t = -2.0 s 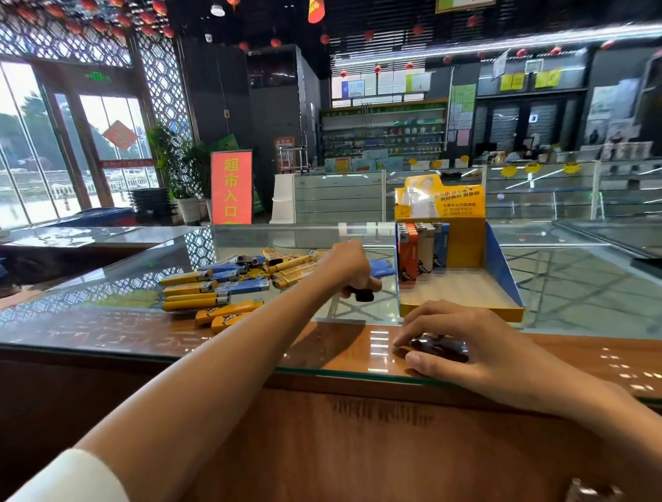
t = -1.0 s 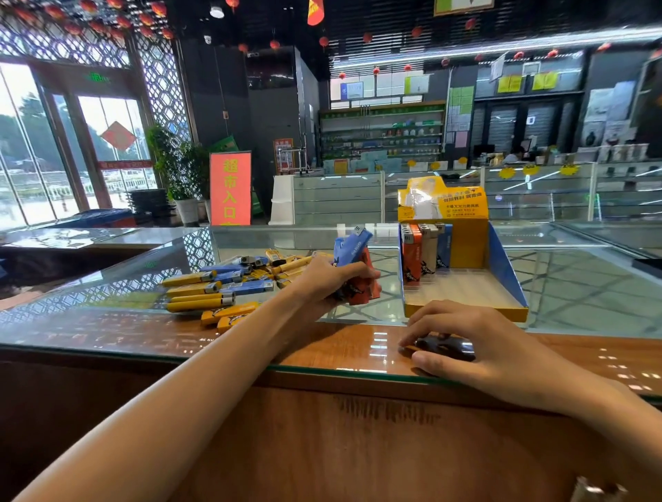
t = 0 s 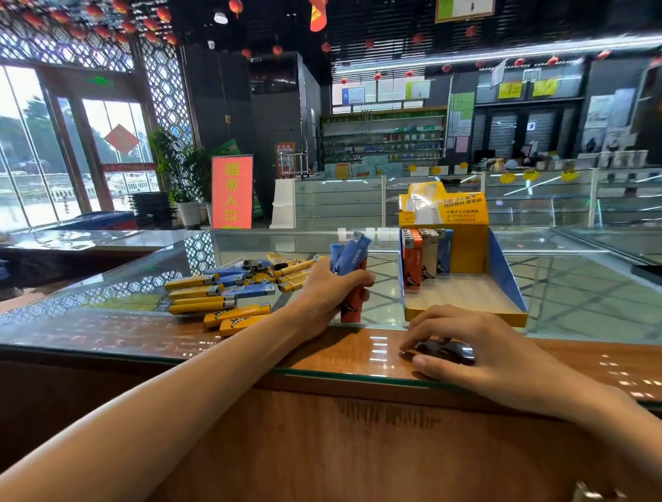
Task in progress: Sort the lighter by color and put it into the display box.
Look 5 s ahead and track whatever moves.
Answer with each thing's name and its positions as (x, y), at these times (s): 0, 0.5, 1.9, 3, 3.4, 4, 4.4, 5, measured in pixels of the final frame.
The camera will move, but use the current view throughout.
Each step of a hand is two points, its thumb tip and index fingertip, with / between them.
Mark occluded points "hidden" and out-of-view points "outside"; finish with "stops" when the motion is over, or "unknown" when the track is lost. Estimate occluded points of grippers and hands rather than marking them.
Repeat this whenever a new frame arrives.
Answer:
blue lighter: (352, 257) (391, 244) (447, 253) (447, 259) hidden hidden hidden hidden
red lighter: (353, 294) (393, 285) (388, 270) (424, 245) (416, 264) (417, 272) hidden hidden
red lighter: hidden hidden hidden (387, 265) (383, 265) (402, 265) (423, 257) (415, 271)
blue lighter: (337, 261) (378, 247) (372, 253) (372, 257) (368, 258) (380, 260) (365, 253) (381, 256)
left hand: (376, 274)/(364, 268) (412, 268)/(406, 262) (391, 240)/(401, 258) (383, 244)/(399, 254) (386, 253)/(393, 250) (400, 254)/(409, 254) (380, 235)/(397, 245) (385, 238)/(403, 244)
right hand: (410, 359)/(396, 348) (395, 229)/(401, 227) (446, 244)/(453, 231) (429, 240)/(425, 235) (422, 267)/(423, 255) (414, 243)/(401, 228) (432, 239)/(435, 231) (411, 262)/(421, 253)

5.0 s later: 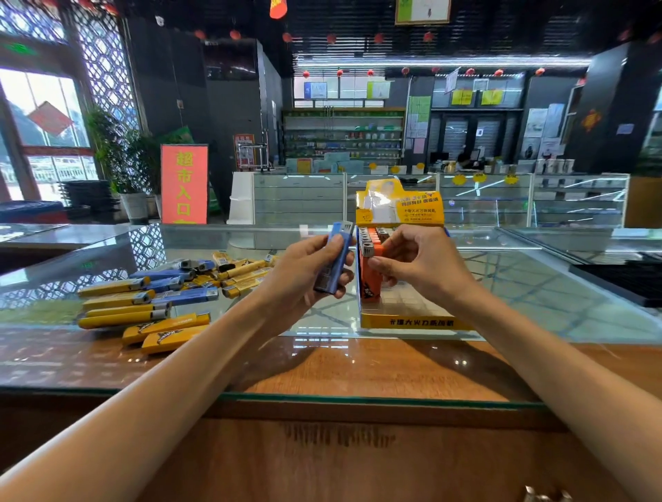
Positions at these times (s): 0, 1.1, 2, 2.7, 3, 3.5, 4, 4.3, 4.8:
blue lighter: (333, 258) (411, 251) (403, 257) stops
yellow lighter: (178, 338) (178, 338) (178, 338) (178, 338) (178, 338) (178, 338) (187, 340) (178, 316) (195, 287)
yellow lighter: (167, 328) (167, 328) (167, 328) (167, 328) (167, 328) (167, 328) (182, 324) (201, 320) (236, 312)
yellow lighter: hidden hidden hidden (127, 316) (144, 309) hidden hidden hidden (167, 281)
left hand: (340, 236)/(358, 244) (376, 358)/(356, 314) (342, 339)/(336, 317) (120, 329)/(143, 302) (145, 313)/(159, 296) (168, 304)/(155, 323) (191, 348)/(168, 331) (194, 330)/(181, 315) (212, 283)/(212, 278)
right hand: (367, 263)/(378, 253) (418, 233)/(418, 222) (409, 245)/(410, 225) (324, 381)/(310, 361) (324, 382)/(310, 365) (325, 385)/(310, 368) (326, 382)/(309, 367) (326, 382)/(309, 364) (323, 381)/(312, 362)

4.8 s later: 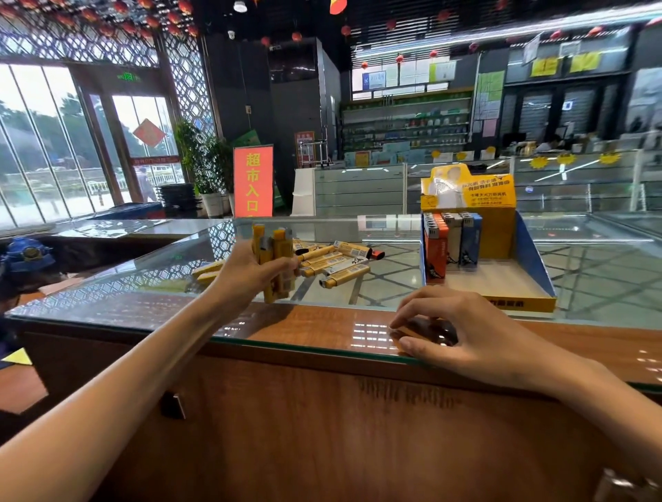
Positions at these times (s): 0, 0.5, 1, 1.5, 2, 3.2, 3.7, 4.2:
yellow lighter: (283, 263) (373, 275) (460, 243) (502, 214) (500, 224) (490, 235) (491, 234) hidden
yellow lighter: (315, 286) (348, 279) (421, 254) (413, 246) (429, 263) (422, 264) (422, 262) (433, 250)
yellow lighter: hidden hidden (437, 235) (425, 232) (447, 250) (442, 248) (441, 248) hidden
yellow lighter: (261, 259) (341, 262) (407, 236) (399, 230) (418, 240) stops
left hand: (295, 262)/(295, 258) (379, 276)/(385, 272) (452, 247)/(460, 243) (441, 234)/(449, 238) (461, 258)/(461, 269) (456, 258)/(458, 267) stops
right hand: (394, 344)/(383, 328) (412, 273)/(402, 261) (464, 222)/(461, 225) (503, 197)/(490, 199) (481, 214)/(498, 212) (497, 226)/(489, 218) (496, 220)/(495, 218) (438, 231)/(445, 242)

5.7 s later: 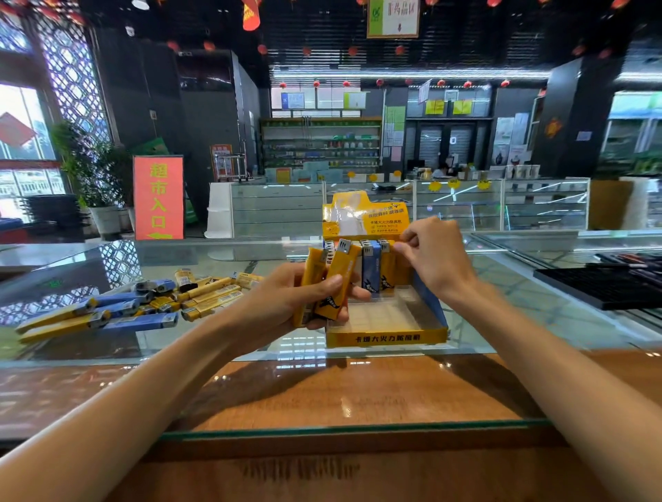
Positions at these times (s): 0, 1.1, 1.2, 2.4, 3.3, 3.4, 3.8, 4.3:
yellow lighter: (338, 279) (390, 269) (390, 269) (387, 262) hidden hidden hidden hidden
yellow lighter: (309, 284) (317, 287) (325, 289) (401, 257) (390, 272) (391, 272) (391, 272) (384, 275)
left hand: (339, 279)/(357, 283) (338, 278)/(346, 286) (338, 279)/(351, 291) (338, 368)/(343, 348) (341, 392)/(345, 361) (340, 390)/(345, 360) (340, 390)/(347, 359) (125, 321)/(134, 301)
right hand: (391, 241)/(396, 246) (389, 259)/(390, 244) (388, 259)/(390, 244) (413, 236)/(413, 225) (392, 249)/(391, 245) (394, 255)/(392, 249) (395, 254)/(401, 245) (267, 404)/(262, 371)

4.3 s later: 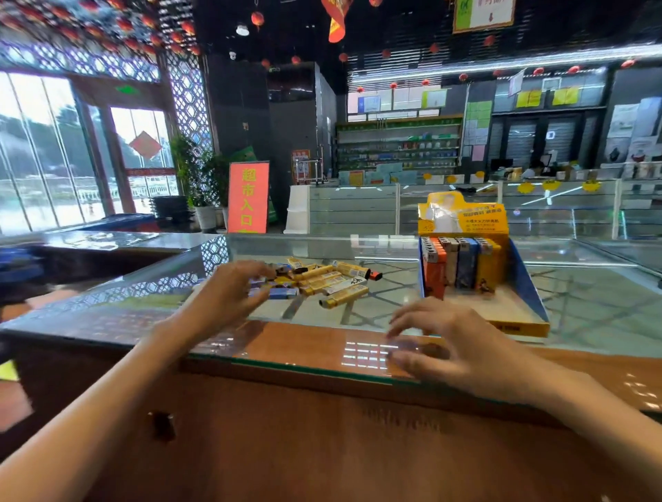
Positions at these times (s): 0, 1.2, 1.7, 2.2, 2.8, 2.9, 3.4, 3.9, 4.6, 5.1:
blue lighter: hidden hidden hidden (281, 277) (291, 293) (292, 292) (374, 294) (504, 249) (472, 269) (473, 268)
yellow lighter: hidden (237, 280) (245, 281) (256, 280) (274, 298) (274, 300) (351, 294) (415, 278) (407, 281) (413, 281)
blue lighter: hidden hidden hidden hidden (272, 268) (270, 270) (358, 264) (412, 246) (407, 253) (412, 252)
yellow lighter: hidden hidden (240, 275) (253, 273) (261, 289) (260, 291) (340, 285) (399, 273) (392, 280) (398, 277)
left hand: (270, 289)/(275, 275) (238, 292)/(252, 269) (238, 297)/(235, 291) (266, 299)/(270, 285) (296, 277)/(299, 278) (300, 286)/(302, 281) (384, 297)/(392, 289) (440, 268)/(450, 279) (428, 259)/(425, 275) (450, 290)/(443, 283)
right hand: (390, 358)/(379, 336) (395, 364)/(380, 345) (395, 363)/(380, 344) (395, 363)/(380, 346) (395, 362)/(380, 345) (395, 361)/(381, 344) (408, 296)/(399, 285) (510, 229)/(510, 227) (471, 253)/(476, 240) (429, 253)/(437, 272)

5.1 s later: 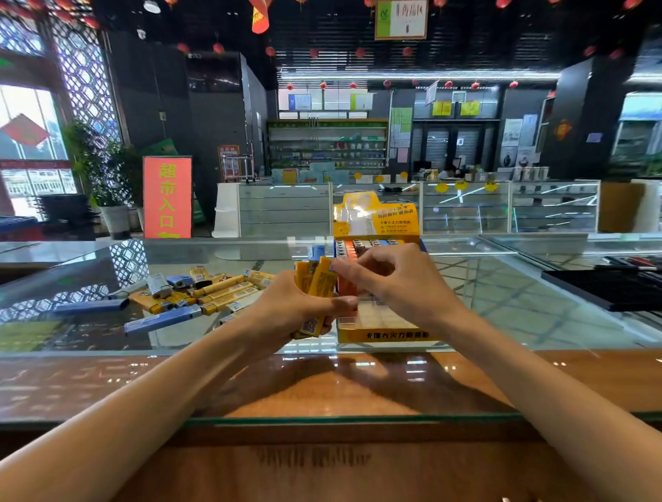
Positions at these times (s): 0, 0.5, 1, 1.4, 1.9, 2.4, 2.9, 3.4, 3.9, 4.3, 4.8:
yellow lighter: (318, 293) (347, 281) (411, 269) (403, 275) (403, 280) (403, 280) (403, 280) hidden hidden hidden hidden
blue lighter: (318, 260) (324, 270) (327, 281) (332, 281) (342, 279) (391, 261) (384, 275) stops
yellow lighter: (302, 290) (310, 296) (301, 299) (301, 300) (305, 300) (294, 295) (311, 292) (333, 305) (418, 271) (408, 279) (405, 277)
left hand: (356, 301)/(352, 293) (337, 262)/(353, 295) (337, 279)/(346, 280) (340, 282)/(348, 283) (343, 281)/(357, 286) (326, 265)/(332, 283) (326, 277)/(336, 278) (340, 277)/(366, 288) (323, 354)/(327, 340) (324, 366)/(332, 346) (326, 365)/(331, 345)
right hand: (331, 261)/(343, 281) (359, 249)/(360, 274) (420, 254)/(421, 236) (412, 252)/(406, 234) (375, 253)/(363, 237) (399, 238)/(399, 224) (388, 261)/(386, 244) (351, 276)/(334, 264) (414, 252)/(420, 242) (398, 258)/(405, 243) (405, 273)/(407, 251)

